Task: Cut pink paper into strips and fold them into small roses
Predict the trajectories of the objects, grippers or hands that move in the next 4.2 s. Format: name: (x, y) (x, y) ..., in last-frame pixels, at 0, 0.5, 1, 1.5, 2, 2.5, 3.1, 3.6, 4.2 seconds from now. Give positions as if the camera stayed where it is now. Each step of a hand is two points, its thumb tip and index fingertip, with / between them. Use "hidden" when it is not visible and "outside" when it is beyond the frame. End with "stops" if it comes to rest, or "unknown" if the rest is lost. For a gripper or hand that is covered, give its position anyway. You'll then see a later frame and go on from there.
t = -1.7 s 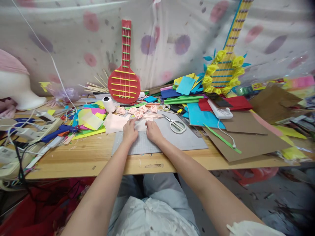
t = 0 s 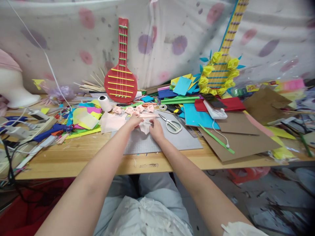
pale pink paper strip: (144, 126) (139, 124) (139, 126) (139, 125) (137, 124) (140, 125) (139, 124) stops
left hand: (144, 120)/(142, 115) (132, 125)/(134, 119) (134, 131)/(137, 124) (135, 132)/(139, 124) (133, 132)/(139, 123) (139, 129)/(137, 122) stops
right hand: (152, 127)/(149, 122) (154, 126)/(150, 121) (147, 130)/(142, 124) (140, 131)/(139, 124) (142, 131)/(137, 124) (142, 129)/(142, 121) (144, 128)/(143, 121) (143, 127)/(143, 123) (142, 127)/(141, 124)

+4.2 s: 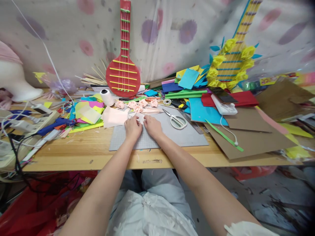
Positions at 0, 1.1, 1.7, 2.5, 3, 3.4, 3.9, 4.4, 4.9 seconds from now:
left hand: (140, 123)/(139, 118) (138, 125)/(141, 124) (129, 124)/(131, 115) (131, 125)/(134, 115) (133, 123)/(135, 116) (136, 123)/(136, 118) (136, 122)/(136, 116) (136, 122)/(133, 114) (137, 123)/(134, 112)

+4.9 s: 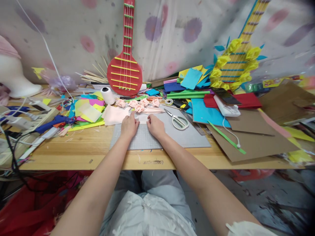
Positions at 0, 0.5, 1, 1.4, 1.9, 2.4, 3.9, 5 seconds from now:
left hand: (138, 122)/(135, 111) (138, 121)/(134, 113) (138, 122)/(138, 121) (140, 121)/(140, 121) (140, 122)/(141, 122) (135, 124)/(141, 122) (138, 121)/(140, 116) (146, 130)/(147, 115)

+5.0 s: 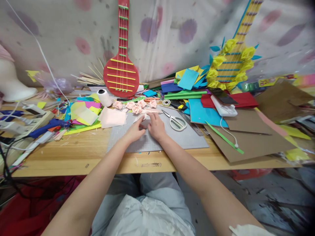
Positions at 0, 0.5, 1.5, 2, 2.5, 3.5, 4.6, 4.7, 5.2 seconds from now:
left hand: (144, 131)/(145, 116) (140, 129)/(142, 117) (138, 123)/(135, 117) (137, 123)/(134, 116) (136, 123)/(136, 120) (140, 124)/(139, 124) (138, 119)/(136, 119) (139, 120)/(137, 120) (140, 122)/(140, 122)
right hand: (151, 124)/(147, 114) (150, 123)/(146, 116) (148, 123)/(149, 117) (148, 123)/(148, 120) (148, 122)/(147, 122) (145, 124)/(147, 122) (150, 123)/(149, 118) stops

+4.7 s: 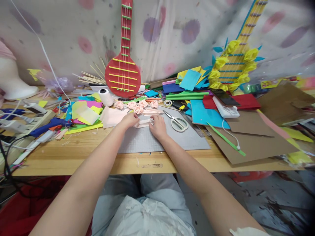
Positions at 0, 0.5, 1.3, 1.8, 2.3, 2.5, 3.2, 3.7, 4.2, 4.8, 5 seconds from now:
pale pink paper strip: (145, 121) (145, 120) (145, 124) (143, 121) (142, 118) (140, 117) (139, 121) stops
left hand: (140, 120)/(138, 120) (141, 122)/(141, 122) (141, 125)/(143, 124) (141, 118)/(139, 113) (139, 115)/(139, 116) (139, 114)/(139, 116) (140, 118)/(140, 118) (137, 117)/(136, 117) (138, 118)/(137, 118) (131, 115)/(130, 116) (129, 115)/(128, 116)
right hand: (151, 123)/(150, 118) (150, 123)/(150, 117) (149, 123)/(149, 121) (146, 124)/(145, 120) (142, 120)/(145, 117) (141, 120)/(144, 117) (137, 121)/(140, 122) (143, 120)/(144, 122) (141, 121)/(142, 122) (142, 120)/(144, 124) (143, 121)/(145, 124)

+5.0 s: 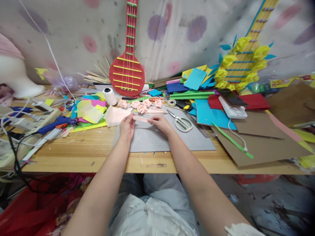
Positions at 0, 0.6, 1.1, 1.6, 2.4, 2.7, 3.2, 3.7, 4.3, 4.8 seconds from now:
pale pink paper strip: (142, 119) (144, 119) (154, 113) (155, 111) stops
pale pink paper strip: (118, 115) (118, 115) (118, 115) (118, 115) (118, 115) (118, 115) (118, 115) (144, 121) (147, 122) (146, 124)
left hand: (133, 114)/(132, 115) (141, 116)/(137, 114) (134, 115)/(132, 112) (127, 115)/(125, 110) (123, 124)/(125, 117) (125, 123)/(126, 117) (124, 124)/(124, 112) (134, 125)/(138, 119) (139, 127)/(141, 126) (138, 123)/(136, 120)
right hand: (147, 120)/(149, 123) (148, 119)/(150, 123) (161, 114)/(163, 117) (161, 108)/(163, 108) (151, 119)/(150, 118) (135, 122)/(132, 114) (134, 119)/(128, 116) (157, 121)/(155, 118) (158, 123)/(157, 120) (157, 123)/(156, 117)

